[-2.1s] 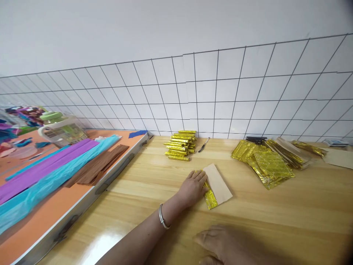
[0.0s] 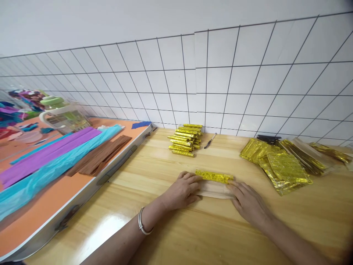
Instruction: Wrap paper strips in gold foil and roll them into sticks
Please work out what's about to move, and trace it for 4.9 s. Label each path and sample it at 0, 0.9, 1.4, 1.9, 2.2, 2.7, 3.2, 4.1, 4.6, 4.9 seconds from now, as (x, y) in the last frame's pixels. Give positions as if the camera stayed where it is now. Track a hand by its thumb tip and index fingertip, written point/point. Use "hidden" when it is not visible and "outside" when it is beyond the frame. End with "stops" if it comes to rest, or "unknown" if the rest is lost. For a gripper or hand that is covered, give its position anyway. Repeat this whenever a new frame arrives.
left hand: (200, 198)/(201, 192) (200, 182)/(199, 183) (200, 181)/(199, 183) (207, 188)/(212, 184) (208, 192)/(215, 186) (210, 211)/(214, 189) (208, 231)/(210, 195) (204, 215)/(209, 200) (210, 220)/(218, 207) (219, 226)/(221, 208)
right hand: (235, 197)/(228, 187) (229, 186)/(232, 191) (229, 186)/(232, 189) (229, 186)/(226, 181) (232, 181)/(228, 176) (212, 200)/(211, 180) (221, 190)/(218, 174) unknown

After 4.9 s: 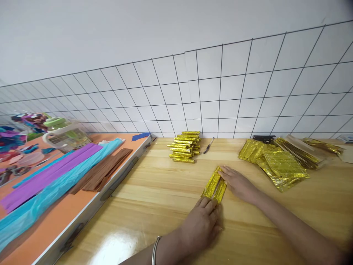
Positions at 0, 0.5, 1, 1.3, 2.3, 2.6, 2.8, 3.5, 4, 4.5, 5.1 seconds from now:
left hand: (224, 228)/(224, 209) (215, 205)/(225, 195) (213, 201)/(219, 190) (215, 202)/(219, 191) (213, 202)/(221, 192) (213, 202)/(221, 192) (213, 203)/(221, 192) (213, 205)/(222, 194) stops
right hand: (227, 181)/(218, 171) (220, 181)/(214, 171) (221, 180)/(214, 170) (221, 181)/(213, 170) (222, 182)/(213, 171) (220, 181)/(213, 172) (220, 180)/(212, 171) (219, 176)/(211, 167) (223, 172)/(221, 159) (224, 166)/(225, 156) (230, 198)/(224, 185)

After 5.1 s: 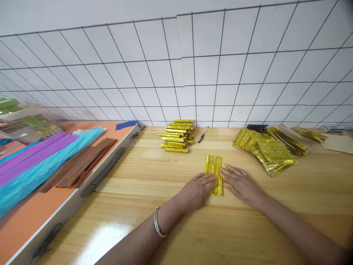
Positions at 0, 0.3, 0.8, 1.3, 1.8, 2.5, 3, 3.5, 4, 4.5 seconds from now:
left hand: (211, 192)/(219, 184) (211, 193)/(219, 184) (210, 193)/(218, 183) (215, 198)/(217, 183) (215, 201)/(219, 183) (218, 197)/(228, 181) (223, 229)/(230, 195) (222, 227)/(229, 193) (225, 225)/(232, 191) (217, 185)/(224, 172)
right hand: (226, 186)/(220, 174) (228, 205)/(220, 188) (224, 203)/(218, 184) (208, 176)/(201, 165) (207, 162)/(200, 154) (206, 163)/(200, 153) (206, 163)/(201, 153) (201, 169)/(194, 159) (199, 158)/(192, 150) (199, 157)/(194, 150)

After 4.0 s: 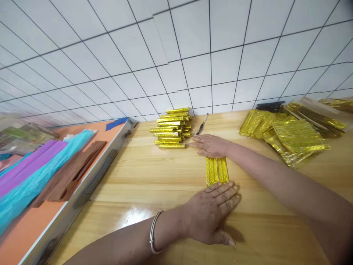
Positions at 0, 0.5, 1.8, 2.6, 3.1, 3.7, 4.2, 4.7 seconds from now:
left hand: (235, 247)/(242, 197) (222, 187)/(231, 169) (233, 242)/(236, 195) (223, 198)/(231, 174) (232, 251)/(238, 199) (230, 241)/(239, 206) (207, 182)/(214, 182) (207, 194)/(210, 190)
right hand: (199, 154)/(191, 144) (200, 152)/(192, 143) (207, 173)/(195, 161) (204, 159)/(195, 149) (205, 155)/(197, 146) (239, 175)/(227, 169) (237, 191)/(226, 180) (236, 198)/(226, 195)

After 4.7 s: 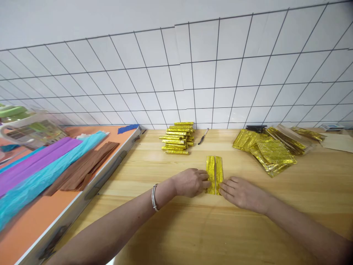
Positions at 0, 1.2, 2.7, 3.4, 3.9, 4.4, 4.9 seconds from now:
left hand: (206, 189)/(208, 187) (208, 196)/(210, 193) (210, 194)/(210, 193) (209, 192)/(210, 192) (207, 191)/(210, 192) (209, 191)/(213, 191) (211, 193)/(211, 193)

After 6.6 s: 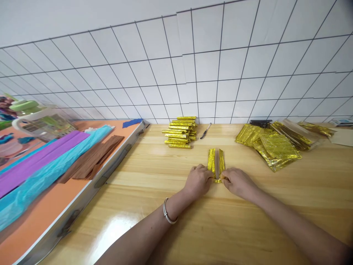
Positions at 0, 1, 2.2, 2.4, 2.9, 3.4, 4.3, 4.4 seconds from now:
left hand: (212, 178)/(211, 181) (212, 180)/(213, 182) (212, 179)/(213, 179) (212, 181)/(213, 180) (211, 191)/(218, 182) (213, 193)/(219, 181) stops
right hand: (225, 179)/(225, 183) (225, 180)/(223, 184) (225, 180)/(222, 178) (225, 183)/(223, 182) (227, 188)/(220, 184) (226, 189)/(218, 183) (228, 187)/(219, 178) (228, 182)/(220, 173)

